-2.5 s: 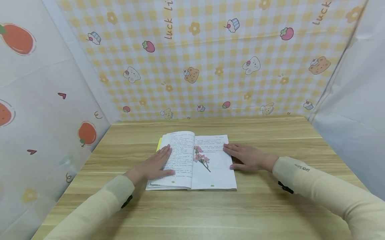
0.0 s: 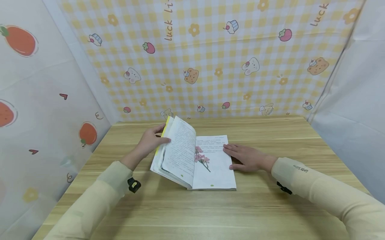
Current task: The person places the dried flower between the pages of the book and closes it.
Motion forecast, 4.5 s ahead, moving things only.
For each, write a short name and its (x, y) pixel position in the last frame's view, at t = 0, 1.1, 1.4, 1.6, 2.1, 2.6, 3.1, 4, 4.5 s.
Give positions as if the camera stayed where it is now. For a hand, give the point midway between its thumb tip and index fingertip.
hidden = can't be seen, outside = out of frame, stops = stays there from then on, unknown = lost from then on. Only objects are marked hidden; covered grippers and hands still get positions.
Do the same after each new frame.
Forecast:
yellow paperback book: (192, 159) (209, 161) stops
left hand: (166, 131) (206, 132) (215, 136) (222, 139) (227, 145) (216, 161) (208, 171) (206, 175) (206, 175)

